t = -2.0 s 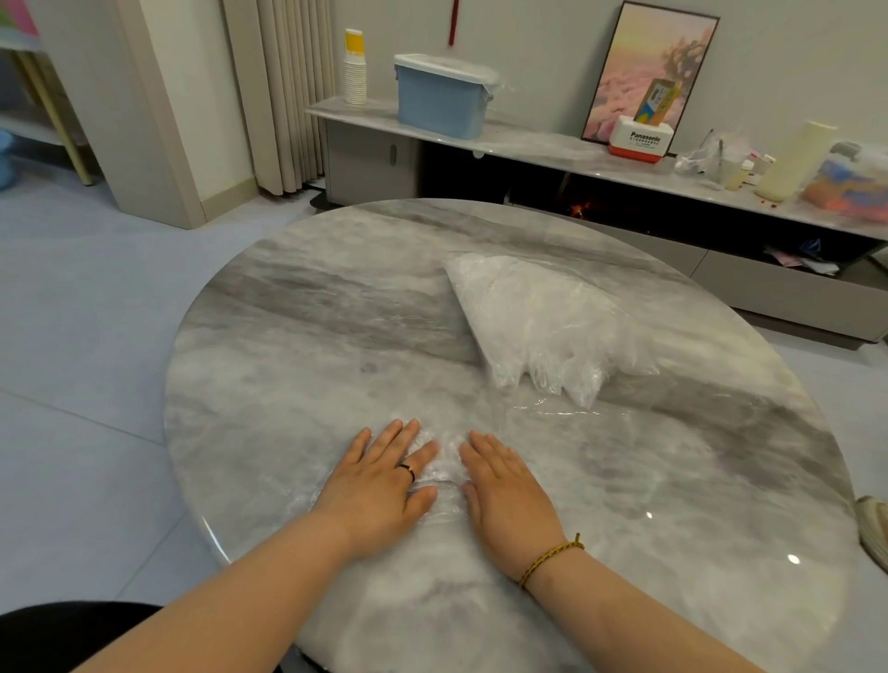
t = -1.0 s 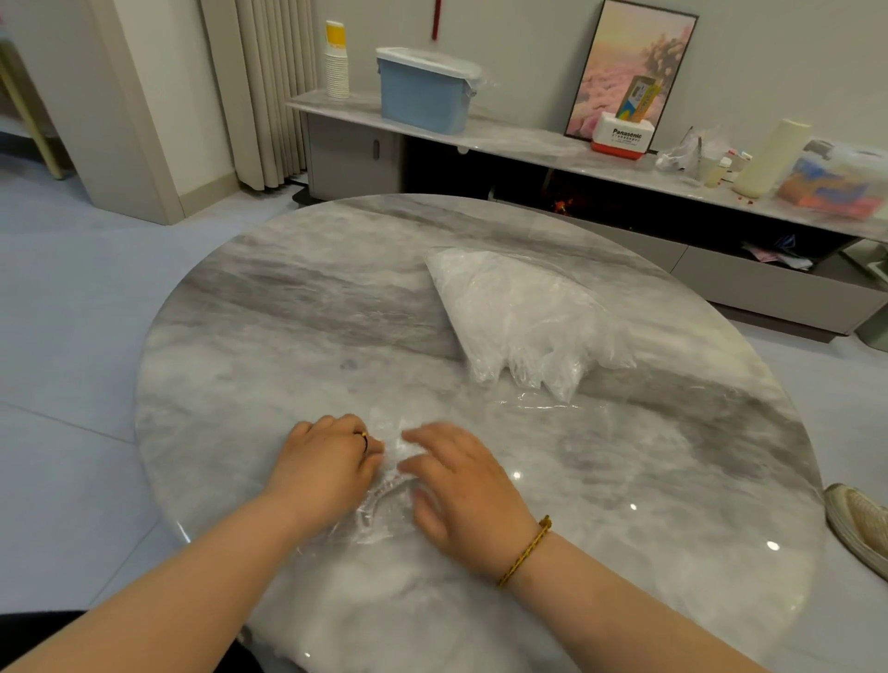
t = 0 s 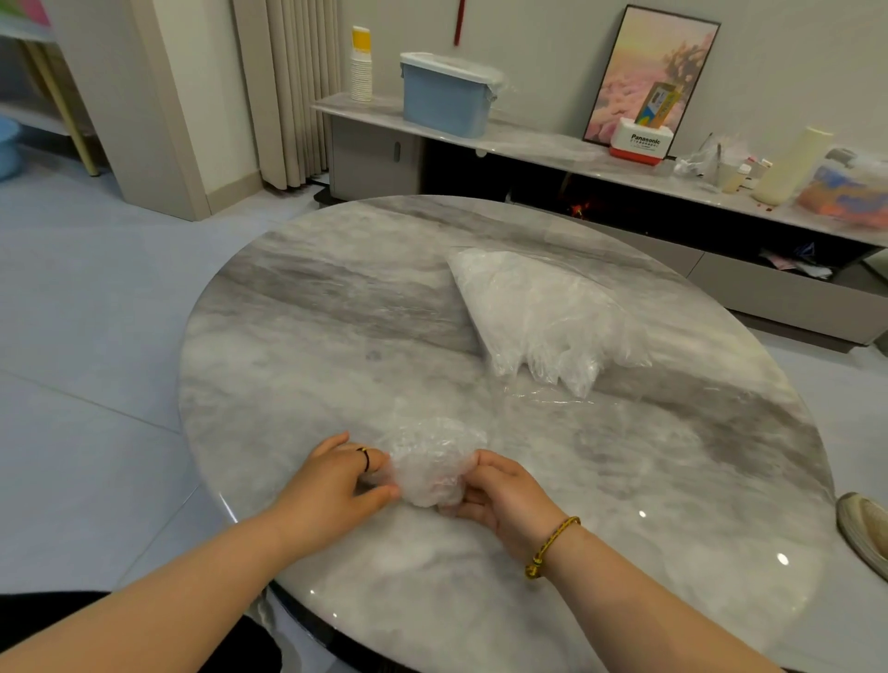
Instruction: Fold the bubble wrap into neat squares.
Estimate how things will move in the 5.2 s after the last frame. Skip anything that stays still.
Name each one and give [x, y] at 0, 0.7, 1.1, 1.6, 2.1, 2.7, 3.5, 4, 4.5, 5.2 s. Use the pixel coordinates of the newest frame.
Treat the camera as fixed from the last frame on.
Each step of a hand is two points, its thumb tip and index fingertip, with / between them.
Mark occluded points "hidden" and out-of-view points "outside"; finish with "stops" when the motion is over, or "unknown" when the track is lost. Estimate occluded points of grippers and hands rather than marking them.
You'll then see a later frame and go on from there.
small clear crinkled plastic wrap: [427, 465] [436, 468] [425, 473] [427, 467] [455, 446] [552, 369] [466, 277] hidden hidden hidden
clear bag filled with plastic wraps: [540, 321] [540, 321] [540, 321] [540, 321] [540, 321] [554, 317] [496, 303] [484, 306] [483, 311] [468, 306]
left hand: [420, 483]/[401, 484] [428, 438]/[430, 439] [415, 481]/[398, 499] [429, 444]/[424, 403] [457, 450]/[435, 445] [523, 363]/[481, 312] [418, 334]/[432, 289] [383, 337]/[399, 299] [389, 345]/[408, 309] [383, 360]/[412, 330]
right hand: [450, 474]/[444, 473] [462, 448]/[467, 447] [427, 474]/[420, 479] [430, 468]/[427, 441] [435, 454]/[443, 427] [570, 369]/[565, 363] [453, 274]/[466, 287] [467, 284]/[487, 272] [491, 411]/[492, 365] [526, 337]/[520, 335]

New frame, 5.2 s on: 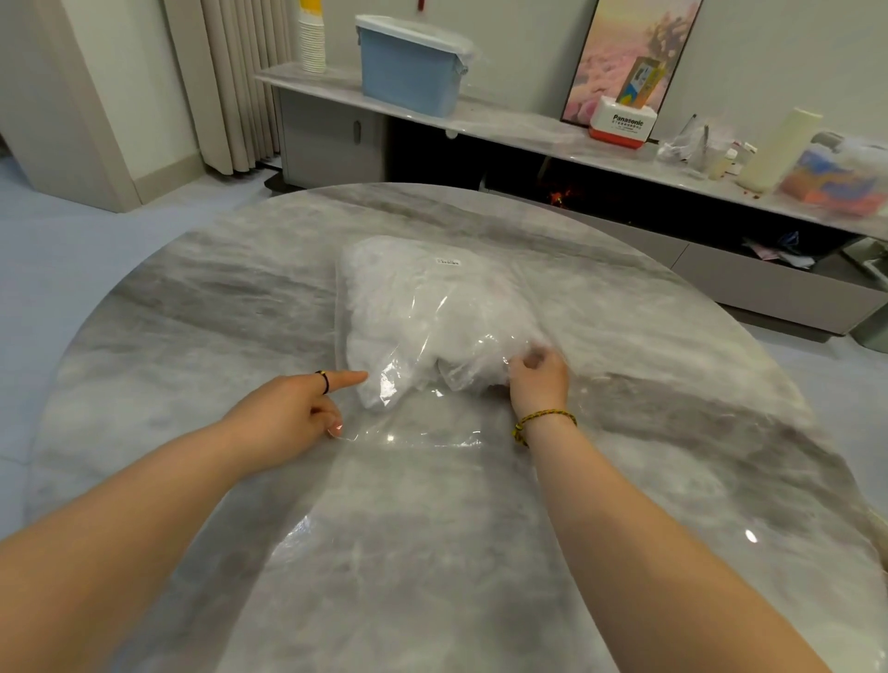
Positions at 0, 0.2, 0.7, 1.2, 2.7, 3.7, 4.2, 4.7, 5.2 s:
clear bag filled with plastic wraps: [441, 330] [439, 330] [445, 339] [450, 345] [468, 383] [472, 369] [476, 385] [465, 348] [455, 311]
left hand: [331, 407]/[369, 365] [331, 405]/[371, 364] [335, 396]/[359, 332] [326, 402]/[371, 388] [349, 463]/[324, 485] [352, 414]/[324, 429] [346, 389]/[332, 410] [344, 352]/[342, 361] [319, 298]/[338, 327]
right hand: [514, 363]/[507, 361] [505, 363]/[499, 347] [625, 432]/[592, 397] [558, 419]/[561, 427] [559, 487]/[547, 488] [570, 443]/[596, 457] [573, 439]/[588, 457] [557, 385]/[572, 403] [572, 338]/[566, 363]

